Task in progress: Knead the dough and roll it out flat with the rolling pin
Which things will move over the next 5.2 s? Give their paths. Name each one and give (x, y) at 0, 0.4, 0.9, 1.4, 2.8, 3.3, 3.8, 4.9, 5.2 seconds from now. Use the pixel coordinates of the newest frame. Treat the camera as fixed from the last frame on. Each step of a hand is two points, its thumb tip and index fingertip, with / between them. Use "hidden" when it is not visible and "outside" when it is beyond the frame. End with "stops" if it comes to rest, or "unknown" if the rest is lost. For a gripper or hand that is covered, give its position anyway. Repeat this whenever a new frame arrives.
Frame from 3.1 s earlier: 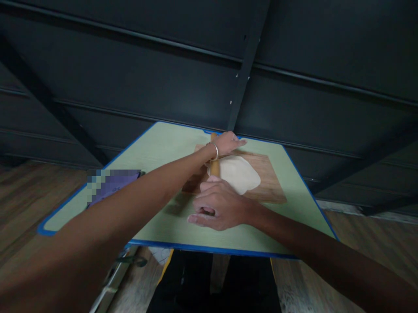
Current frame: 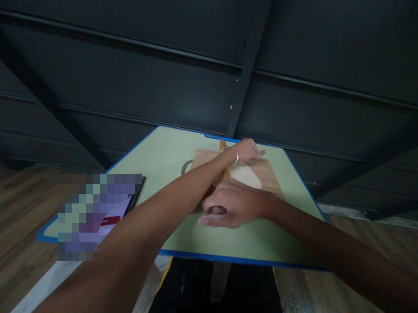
wooden rolling pin: (225, 172) (227, 170) (226, 170) (224, 170) (216, 172) (205, 173) (206, 170) (218, 171) (224, 171)
left hand: (268, 154)/(250, 156) (274, 151)/(255, 153) (249, 159)/(239, 162) (250, 154)/(235, 157) (242, 156)/(227, 160) (227, 158)/(211, 163) (229, 150)/(214, 155) (243, 157)/(233, 161) (252, 160)/(241, 162)
right hand: (201, 226)/(216, 221) (197, 224)/(217, 218) (197, 227)/(220, 220) (189, 219)/(213, 217) (163, 230)/(194, 219) (143, 240)/(172, 226) (149, 228)/(180, 220) (177, 223)/(199, 216) (191, 219)/(210, 213)

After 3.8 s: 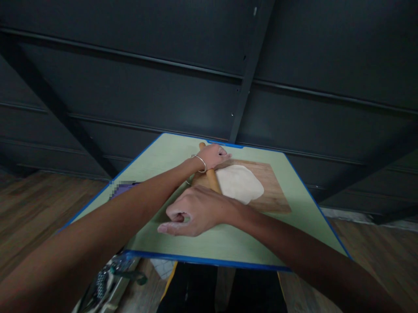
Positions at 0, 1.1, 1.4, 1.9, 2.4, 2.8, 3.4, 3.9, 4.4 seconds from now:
wooden rolling pin: (211, 176) (222, 176) (228, 176) (227, 175) (224, 176) (225, 175) (227, 175) (228, 175) (230, 177)
left hand: (232, 156)/(218, 161) (246, 162)/(236, 166) (255, 165)/(244, 167) (253, 166)/(242, 167) (250, 161)/(240, 167) (251, 157)/(236, 164) (251, 158)/(239, 164) (252, 158)/(242, 166) (257, 162)/(243, 164)
right hand: (160, 232)/(188, 224) (184, 227)/(205, 220) (197, 223)/(215, 217) (194, 222)/(213, 216) (191, 221)/(202, 212) (193, 218)/(213, 215) (198, 213)/(216, 215) (206, 209)/(221, 215) (208, 220)/(219, 219)

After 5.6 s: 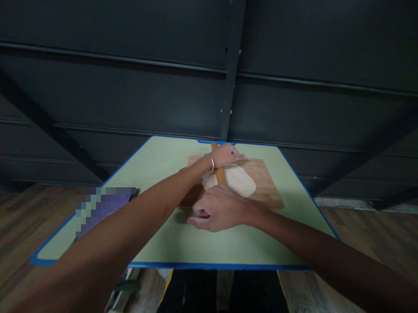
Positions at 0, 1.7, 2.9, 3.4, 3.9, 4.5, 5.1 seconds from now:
wooden rolling pin: (220, 175) (224, 176) (225, 175) (227, 177) stops
left hand: (246, 157)/(228, 160) (255, 162)/(240, 165) (247, 160)/(234, 162) (256, 163)/(243, 167) (255, 159)/(243, 165) (251, 164)/(236, 167) (253, 162)/(244, 164)
right hand: (190, 222)/(211, 220) (193, 202)/(217, 217) (202, 210)/(227, 220) (196, 239)/(211, 226) (197, 236)/(218, 225) (206, 230)/(226, 223) (213, 223)/(228, 222)

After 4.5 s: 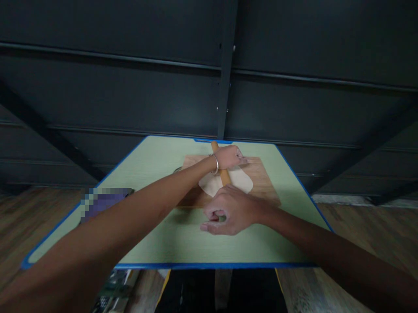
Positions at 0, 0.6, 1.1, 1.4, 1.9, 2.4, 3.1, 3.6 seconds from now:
wooden rolling pin: (224, 175) (226, 175) (227, 175) (228, 175) (229, 173) (232, 175) (236, 176) (238, 176)
right hand: (202, 230)/(222, 222) (209, 222)/(224, 221) (201, 225)/(214, 218) (201, 221)/(215, 216) (214, 216)/(230, 216) (219, 205)/(235, 212) (207, 225)/(220, 217) (218, 217)/(238, 216)

